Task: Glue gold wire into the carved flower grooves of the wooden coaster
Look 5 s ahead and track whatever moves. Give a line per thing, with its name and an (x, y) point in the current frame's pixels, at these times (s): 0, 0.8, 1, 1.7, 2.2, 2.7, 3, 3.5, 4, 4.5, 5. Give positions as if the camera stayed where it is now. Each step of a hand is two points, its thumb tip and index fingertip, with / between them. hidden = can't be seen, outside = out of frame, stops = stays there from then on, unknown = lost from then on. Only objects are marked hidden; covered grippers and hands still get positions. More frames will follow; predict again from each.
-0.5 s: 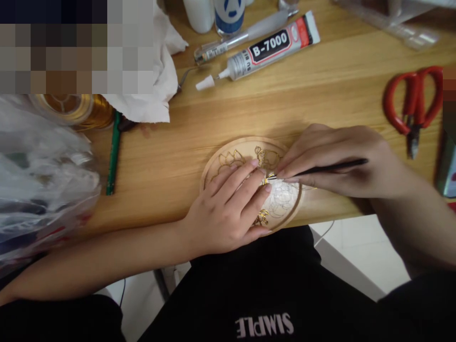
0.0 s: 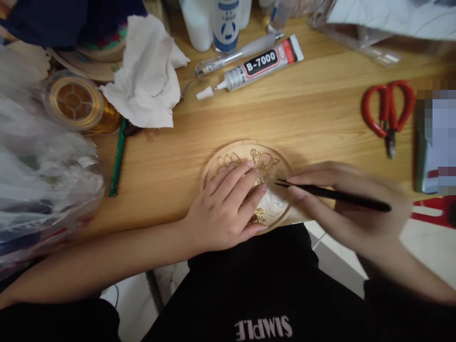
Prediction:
black tweezers: (333, 195) (297, 206) (299, 203) (303, 202) (305, 197) (309, 188) (309, 190) (309, 194) stops
right hand: (291, 192)/(291, 183) (275, 196)/(268, 191) (275, 195)/(270, 189) (276, 193)/(273, 187) (280, 194)/(273, 188) (282, 187)/(277, 182) (280, 186)/(276, 183) (281, 189)/(276, 184) (280, 189)/(276, 185) (284, 188)/(280, 183) (282, 187)/(280, 185)

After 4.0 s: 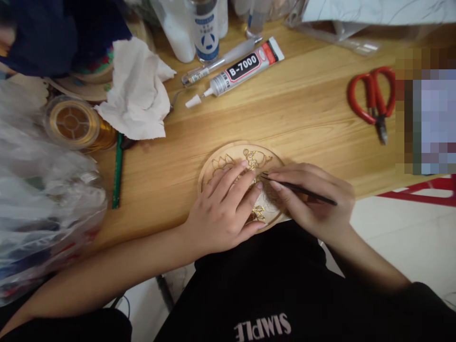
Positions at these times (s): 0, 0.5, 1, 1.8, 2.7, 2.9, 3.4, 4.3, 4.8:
black tweezers: (300, 189) (304, 188) (302, 190) (291, 201) (416, 185) (403, 174) (388, 166) (376, 161) (372, 160)
round wooden coaster with flower pattern: (243, 187) (243, 187) (243, 187) (243, 187) (252, 178) (252, 176) (260, 185) (256, 178) (256, 178)
left hand: (263, 219)/(259, 187) (263, 219)/(260, 187) (263, 219)/(261, 187) (265, 221)/(260, 186) (289, 210)/(267, 174) (290, 199)/(268, 169) (283, 212)/(270, 173) (254, 196)/(242, 140) (247, 208)/(237, 168)
right hand: (274, 185)/(269, 181) (278, 184)/(273, 179) (277, 183)/(273, 182) (273, 189)/(271, 184) (367, 164)/(392, 157) (360, 159)/(375, 153) (358, 151)/(360, 150) (346, 146)/(347, 146) (339, 146)/(344, 146)

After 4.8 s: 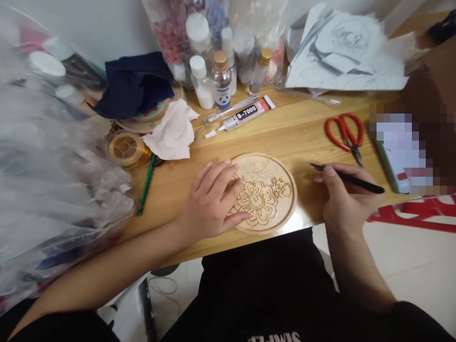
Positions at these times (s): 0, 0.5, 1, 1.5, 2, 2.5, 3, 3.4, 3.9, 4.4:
black tweezers: (348, 178) (343, 177) (343, 177) (342, 177) (342, 177) (341, 176) (340, 177) (341, 178) (345, 182) (315, 223)
left hand: (251, 215)/(243, 182) (252, 213)/(244, 182) (250, 209)/(244, 182) (253, 216)/(252, 181) (254, 219)/(254, 180) (250, 216)/(240, 159) (248, 218)/(255, 220) (254, 177)/(256, 175) (261, 185)/(258, 186) (246, 200)/(240, 172)
right hand: (321, 167)/(326, 167) (319, 167)/(324, 167) (318, 166)/(323, 167) (318, 167)/(323, 167) (318, 167)/(322, 168) (317, 166)/(320, 168) (317, 167)/(318, 168) (318, 170)/(319, 170) (319, 175)/(319, 172) (300, 209)/(291, 198)

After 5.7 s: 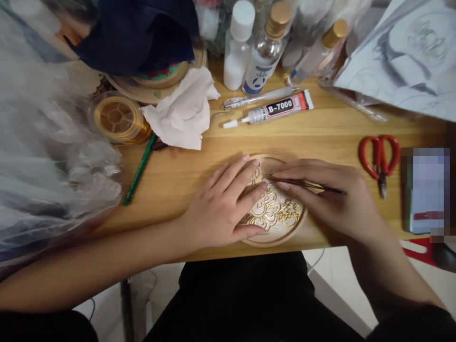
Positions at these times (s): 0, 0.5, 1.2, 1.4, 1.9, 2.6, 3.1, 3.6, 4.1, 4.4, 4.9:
black tweezers: (305, 184) (305, 181) (304, 184) (304, 184) (309, 235) (321, 236) (320, 237) (338, 296) (330, 232) (309, 250) (311, 252)
round wooden coaster with flower pattern: (264, 199) (264, 199) (264, 199) (264, 199) (264, 199) (264, 199) (265, 201) (262, 189) (266, 188) (274, 192) (271, 190)
left hand: (266, 231)/(265, 186) (267, 233)/(265, 186) (263, 228)/(265, 187) (262, 228)/(265, 186) (261, 227)/(267, 186) (262, 225)/(268, 186) (254, 206)/(269, 172) (278, 231)/(276, 190) (260, 228)/(271, 186) (250, 216)/(267, 178) (271, 254)/(292, 207)
right hand: (281, 187)/(275, 180) (280, 184)/(272, 178) (279, 185)/(272, 179) (279, 185)/(273, 179) (286, 221)/(277, 205) (295, 220)/(291, 201) (303, 221)/(309, 207) (312, 265)/(321, 263) (314, 254)/(306, 229) (299, 278)/(291, 253) (301, 275)/(293, 253)

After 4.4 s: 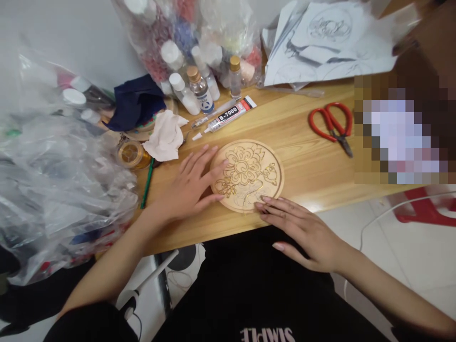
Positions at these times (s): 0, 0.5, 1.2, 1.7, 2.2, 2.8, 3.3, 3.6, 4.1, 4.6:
black tweezers: (278, 215) (279, 215) (293, 186) (287, 176) (286, 175) (288, 173) (286, 172) (286, 171) (288, 172) (284, 166)
left hand: (224, 197)/(230, 165) (247, 224)/(257, 182) (249, 221)/(258, 181) stops
right hand: (275, 241)/(260, 219) (274, 237)/(261, 218) (279, 191)/(262, 181) (274, 185)/(264, 184) (274, 186)/(265, 183) (276, 185)/(266, 182) (275, 179)/(267, 181) (274, 179)/(266, 180) (275, 183)/(267, 180) (275, 176)/(266, 178)

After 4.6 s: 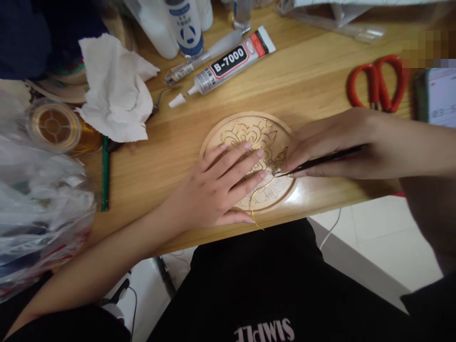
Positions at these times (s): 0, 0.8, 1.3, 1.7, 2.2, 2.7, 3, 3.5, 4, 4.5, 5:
black tweezers: (321, 161) (325, 174) (325, 181) (326, 183) (319, 196) (317, 199) (315, 201) (312, 201) (311, 204) (313, 202) (319, 195)
thin gold wire strand: (252, 196) (249, 196) (243, 201) (246, 195) stops
right hand: (303, 175)/(287, 176) (305, 182)/(287, 186) (300, 190)/(291, 182) (293, 187)/(288, 184) (288, 189)/(289, 186) (286, 194)/(286, 189) (287, 197)/(285, 190) (286, 192)/(287, 191) (286, 191)/(285, 193) (286, 194)/(284, 188) (290, 196)/(284, 187)

